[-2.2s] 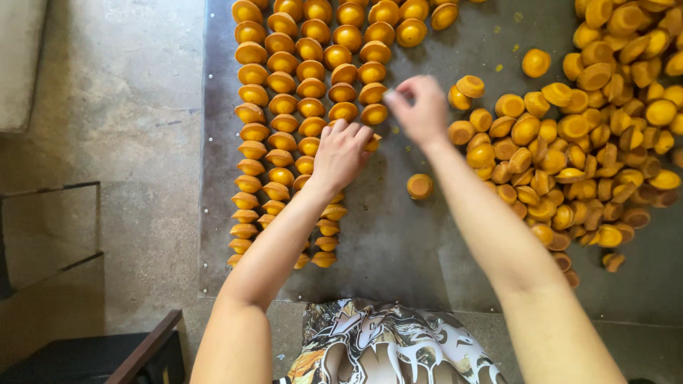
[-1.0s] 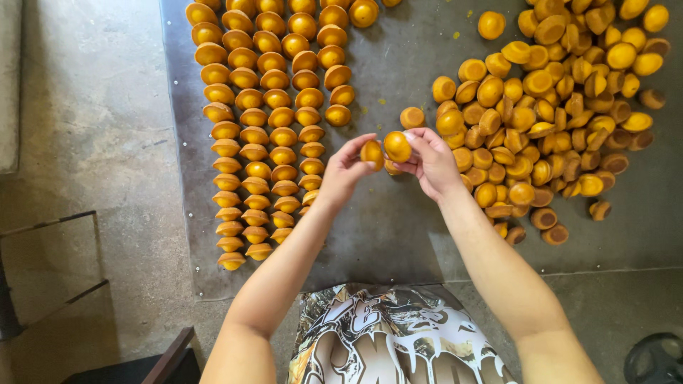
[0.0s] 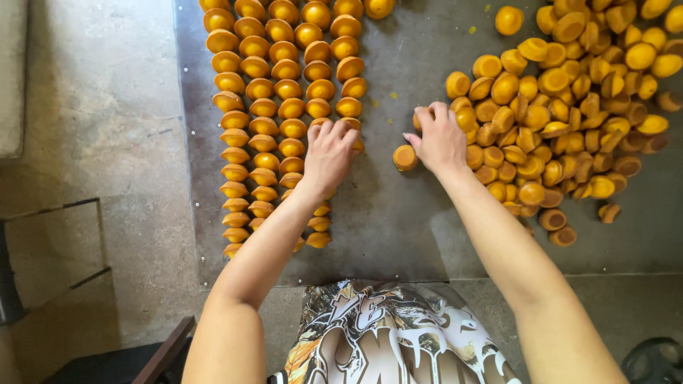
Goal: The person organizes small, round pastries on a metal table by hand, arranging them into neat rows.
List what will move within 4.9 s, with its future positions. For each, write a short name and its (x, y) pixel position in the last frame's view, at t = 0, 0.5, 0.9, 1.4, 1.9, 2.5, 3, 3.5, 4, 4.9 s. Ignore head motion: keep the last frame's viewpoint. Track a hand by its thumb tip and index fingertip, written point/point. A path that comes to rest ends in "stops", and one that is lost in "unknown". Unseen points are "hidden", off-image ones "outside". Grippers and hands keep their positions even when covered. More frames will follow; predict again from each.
round golden pastry: (404, 158) (399, 142) (397, 166) (356, 156) (366, 162) (368, 171) (361, 166) stops
round golden pastry: (420, 119) (404, 120) (412, 116) (406, 175) (375, 184) stops
round golden pastry: (465, 117) (465, 117) (465, 117) (465, 117) (465, 117) (447, 137) (413, 158) (396, 151) (356, 177) (319, 133)
round golden pastry: (458, 84) (458, 84) (458, 84) (458, 84) (458, 84) (461, 95) (453, 179) (442, 178) (399, 201) hidden
round golden pastry: (461, 105) (461, 105) (461, 105) (461, 105) (461, 105) (447, 137) (441, 150) (434, 141) (434, 141) (414, 118)
round golden pastry: hidden hidden hidden hidden hidden hidden hidden hidden (469, 164) (439, 150)
left hand: (356, 150)/(358, 136) (397, 157)/(393, 140) (399, 172)/(386, 153) (354, 162)/(352, 146) (358, 153)/(353, 151) (369, 166)/(365, 152) (391, 188)/(403, 156) (401, 147)/(394, 140) (359, 177)/(351, 172) (411, 143)/(411, 108)
right hand: (407, 138)/(417, 114) (403, 125)/(400, 112) (400, 132)/(407, 116) (405, 174)/(410, 159) (366, 179)/(366, 163) (431, 114)/(443, 81) (423, 171)/(433, 149) (417, 174)/(429, 155) (392, 195)/(400, 183) (431, 156)/(447, 140)

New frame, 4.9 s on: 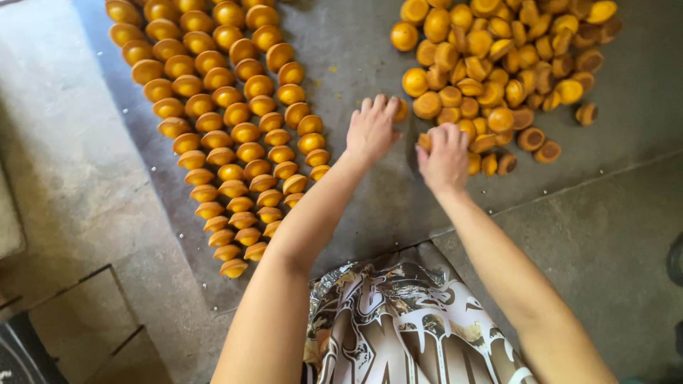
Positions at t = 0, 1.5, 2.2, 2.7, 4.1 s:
round golden pastry: (397, 110) (291, 156) (300, 181) stops
round golden pastry: (426, 142) (303, 181) stops
round golden pastry: hidden (422, 116) (419, 144) (311, 194) (296, 207)
round golden pastry: hidden hidden (460, 143) (419, 203) (326, 204)
left hand: (398, 136)/(395, 101) (300, 145)/(288, 124) (411, 156)/(415, 136) (311, 203)/(303, 194) (289, 213)/(286, 198)
right hand: (420, 149)/(434, 132) (413, 128)/(428, 104) (450, 155)/(469, 129) (414, 202)/(429, 196) (334, 214)/(340, 191)

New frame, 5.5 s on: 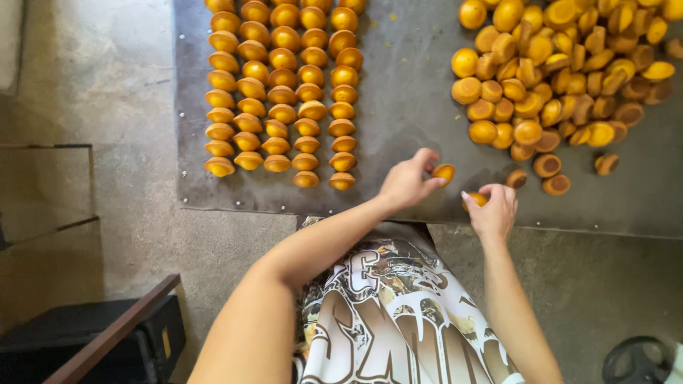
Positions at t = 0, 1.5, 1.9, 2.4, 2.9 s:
round golden pastry: (443, 174) (241, 192) (225, 190) hidden hidden
round golden pastry: (476, 199) (252, 199) (252, 199) hidden hidden
round golden pastry: (473, 14) (473, 14) (473, 14) (473, 14) (409, 63)
left hand: (443, 181)/(433, 162) (251, 190)/(254, 186) (251, 178)/(244, 169) (372, 124)/(370, 93) (413, 71)/(401, 49)
right hand: (467, 196)/(487, 188) (354, 149)/(360, 144) (407, 169)/(425, 152) (436, 118)/(434, 98) (452, 6)/outside

